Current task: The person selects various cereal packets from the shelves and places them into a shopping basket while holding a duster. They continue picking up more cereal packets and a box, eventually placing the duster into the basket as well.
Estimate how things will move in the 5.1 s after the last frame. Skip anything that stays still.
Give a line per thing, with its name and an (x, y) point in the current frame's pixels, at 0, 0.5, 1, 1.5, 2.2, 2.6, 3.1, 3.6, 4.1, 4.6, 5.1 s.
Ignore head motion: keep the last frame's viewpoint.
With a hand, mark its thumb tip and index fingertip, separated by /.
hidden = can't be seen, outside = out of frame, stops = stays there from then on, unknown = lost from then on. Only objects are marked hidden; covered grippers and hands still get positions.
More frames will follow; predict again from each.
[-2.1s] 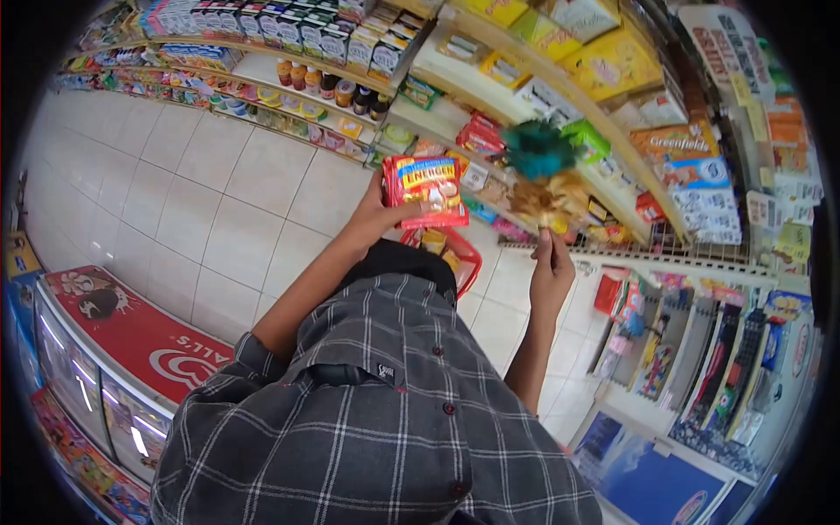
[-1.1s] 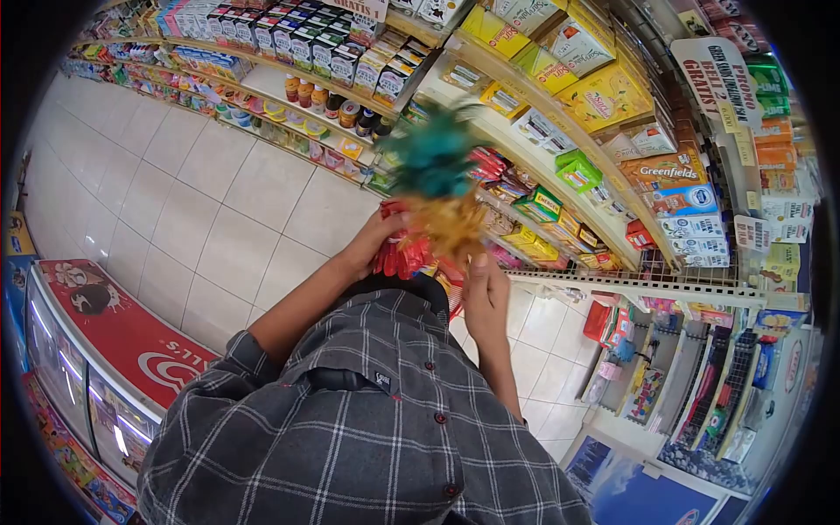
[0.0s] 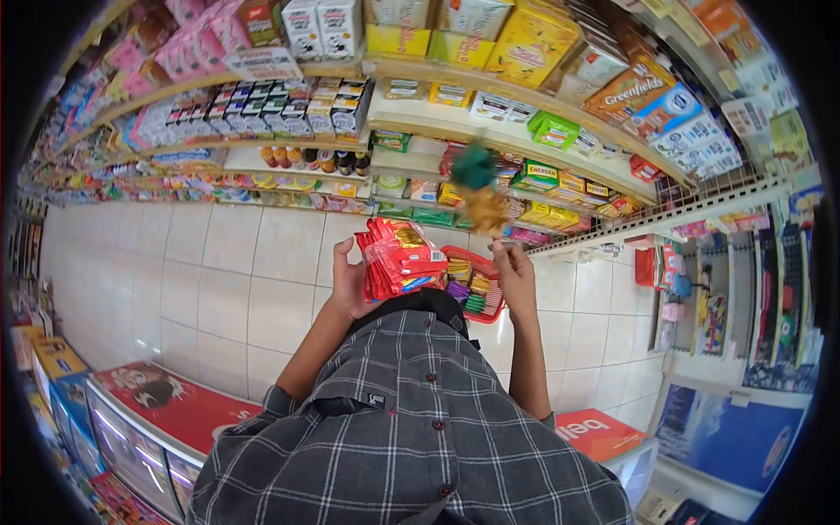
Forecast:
green and tan feather duster: (480, 190) (500, 200) (471, 320) (433, 333) (434, 334) (437, 335) (456, 335) (447, 356) (457, 354) (541, 250) (569, 213)
bundle of red Energen cereal packets: (400, 259) (465, 255) (444, 193) (470, 158) (476, 124) (479, 130) (478, 132) hidden hidden hidden hidden
bundle of purple Energen cereal packets: (457, 291) (457, 291) (457, 291) (457, 291) (457, 291) (457, 291) (457, 291) (457, 291) (467, 293) (490, 295) (471, 242)
left hand: (348, 235)/(402, 237) (453, 266)/(444, 227) (431, 201)/(425, 188) (457, 153)/(452, 137) (469, 121)/(467, 105) (465, 127)/(461, 115) (418, 244)/(420, 248) (462, 295)/(466, 283) (462, 297)/(471, 284) (489, 283)/(487, 274) (455, 264)/(460, 241)
right hand: (492, 250)/(490, 251) (499, 248)/(471, 239) (454, 340)/(451, 341) (437, 358)/(438, 358) (440, 359)/(441, 359) (442, 359)/(443, 360) (454, 354)/(451, 361) (445, 372)/(446, 377) (453, 370)/(453, 376) (517, 302)/(516, 284) (554, 274)/(540, 280)

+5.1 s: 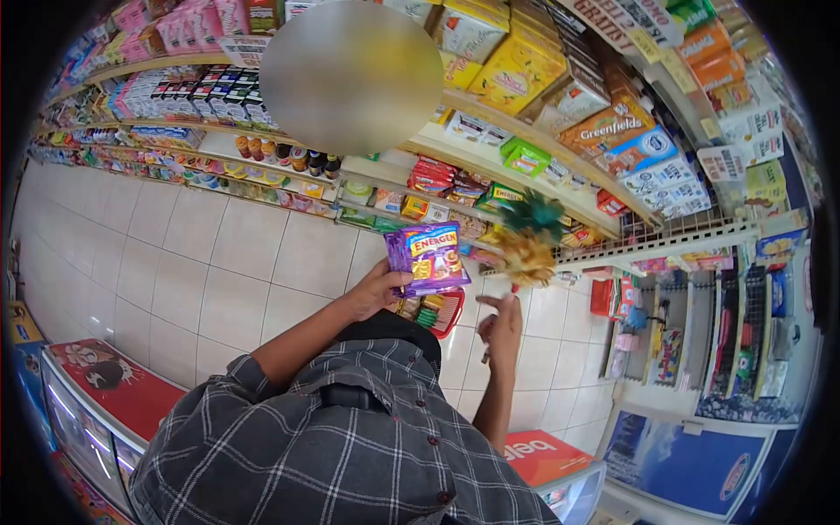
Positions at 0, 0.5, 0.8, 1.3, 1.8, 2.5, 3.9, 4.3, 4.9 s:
green and tan feather duster: (529, 239) (491, 239) (441, 228) (450, 216) (421, 190) (404, 226) (419, 355) (410, 358) (404, 345)
bundle of purple Energen cereal packets: (429, 257) (384, 257) (376, 255) (404, 270) (353, 248) (349, 244) (383, 164) (395, 164) (393, 157)
left hand: (411, 277)/(419, 255) (372, 281)/(376, 248) (360, 283)/(362, 243) (385, 280)/(365, 249) (324, 237)/(354, 238) (308, 231)/(355, 233) (380, 173)/(373, 145) (396, 175)/(389, 149) (389, 175)/(386, 150)
right hand: (508, 297)/(494, 301) (503, 300)/(494, 304) (464, 283)/(460, 286) (434, 266)/(419, 274) (436, 260)/(416, 265) (434, 274)/(427, 285) (396, 366)/(390, 369) (388, 371)/(382, 376) (386, 362)/(383, 371)

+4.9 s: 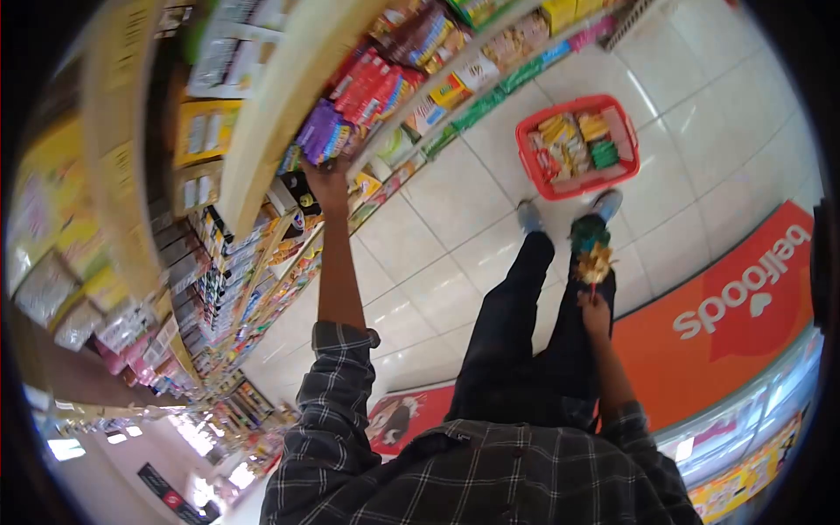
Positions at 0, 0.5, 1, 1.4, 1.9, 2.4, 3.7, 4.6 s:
green and tan feather duster: (592, 252) (606, 240) (613, 236) (618, 236) (623, 238) (624, 248) (634, 252) (530, 356)
bundle of green Energen cereal packets: (602, 154) (602, 154) (602, 154) (602, 154) (602, 154) (602, 154) (589, 172) (484, 332)
left hand: (347, 152)/(312, 140) (344, 162)/(329, 149) (343, 132)/(320, 127) (340, 147)/(305, 142) (367, 128)/(320, 115) (547, 203)/(544, 190) (589, 186)/(576, 161) (470, 361)/(470, 292)
right hand: (581, 293)/(585, 303) (601, 273)/(594, 278) (605, 268)/(599, 273) (609, 269)/(602, 275) (614, 268)/(605, 274) (619, 282)/(619, 293) (627, 282)/(628, 294) (590, 419)/(589, 395)

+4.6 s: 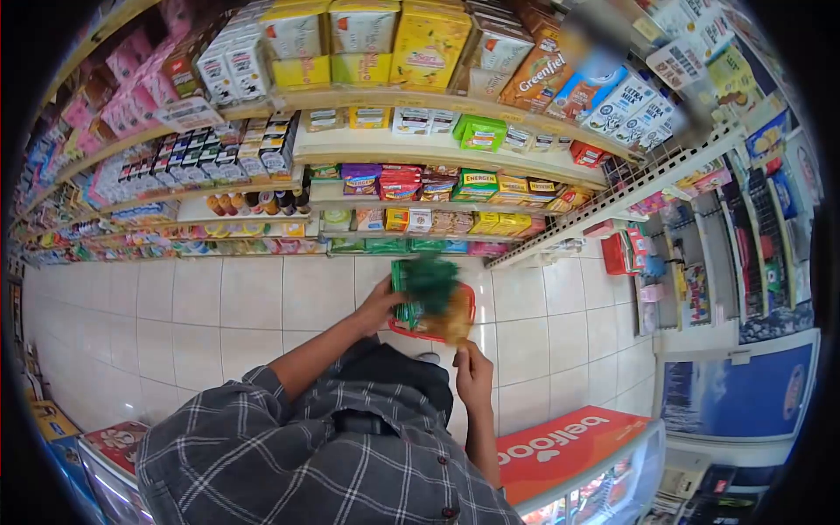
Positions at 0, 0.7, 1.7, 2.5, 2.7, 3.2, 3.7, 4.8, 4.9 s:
green and tan feather duster: (440, 302) (533, 241) (447, 207) (445, 209) (445, 201) (457, 183) (451, 285) (412, 356) (414, 355)
bundle of green Energen cereal packets: (413, 291) (385, 263) (316, 249) (347, 267) (354, 271) (350, 255) (324, 228) (335, 179) (336, 181)
left hand: (410, 293)/(414, 273) (375, 277)/(373, 256) (276, 239)/(332, 225) (310, 259)/(343, 251) (334, 265)/(342, 255) (340, 273)/(344, 254) (307, 242)/(319, 235) (329, 182)/(322, 170) (330, 184)/(326, 172)
right hand: (463, 346)/(456, 346) (507, 295)/(487, 301) (461, 271)/(443, 298) (424, 277)/(423, 284) (365, 286)/(399, 261) (358, 270)/(394, 239) (422, 319)/(436, 314) (410, 384)/(423, 380) (411, 382)/(424, 378)

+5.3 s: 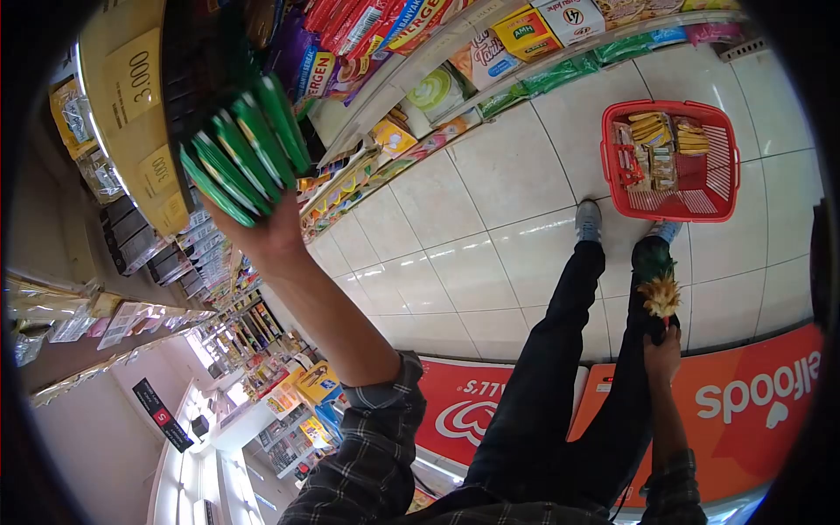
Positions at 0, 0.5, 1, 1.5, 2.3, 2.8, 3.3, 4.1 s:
green and tan feather duster: (658, 282) (667, 275) (670, 272) (670, 272) (665, 275) (662, 276) (659, 280) (665, 304)
bundle of green Energen cereal packets: (245, 151) (213, 83) (214, 78) (209, 69) (209, 59) (236, 62) (217, 59) hidden
left hand: (202, 176)/(214, 139) (166, 109)/(164, 88) (204, 95)/(206, 82) (203, 57)/(204, 50) (208, 38)/(213, 28) (290, 112)/(240, 81) (284, 92)/(246, 63) (609, 204)/(628, 184)
right hand: (649, 338)/(666, 335) (662, 330)/(677, 326) (665, 325)/(678, 324) (664, 325)/(679, 321) (657, 329)/(668, 332) (654, 328)/(670, 323) (651, 329)/(663, 329) (647, 350)/(656, 354)

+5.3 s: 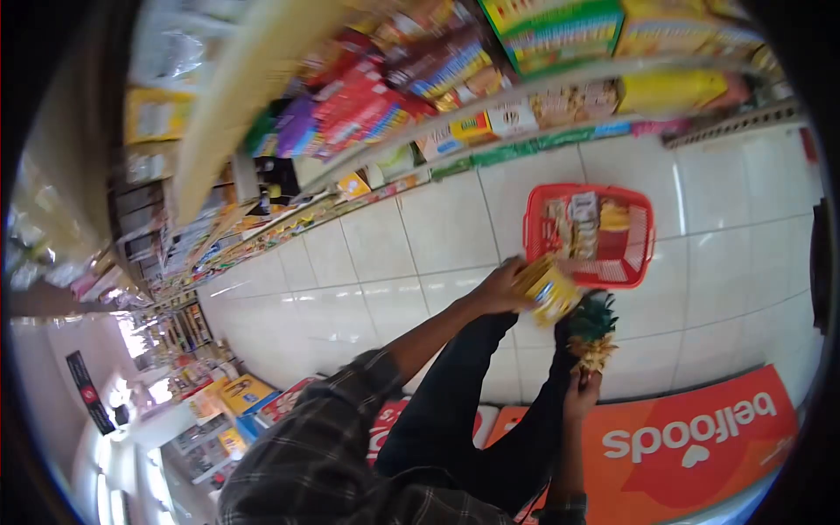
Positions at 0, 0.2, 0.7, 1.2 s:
green and tan feather duster: (593, 337) (595, 301) outside hidden
bundle of yellow Energen cereal packets: (547, 289) (496, 386) (526, 517) (281, 436)
left hand: (534, 306)/(530, 266) (472, 408)/(487, 351) (309, 444)/(395, 398) (242, 439)/(281, 401)
right hand: (576, 371)/(585, 371) (520, 410)/(548, 369) outside/(550, 508) outside

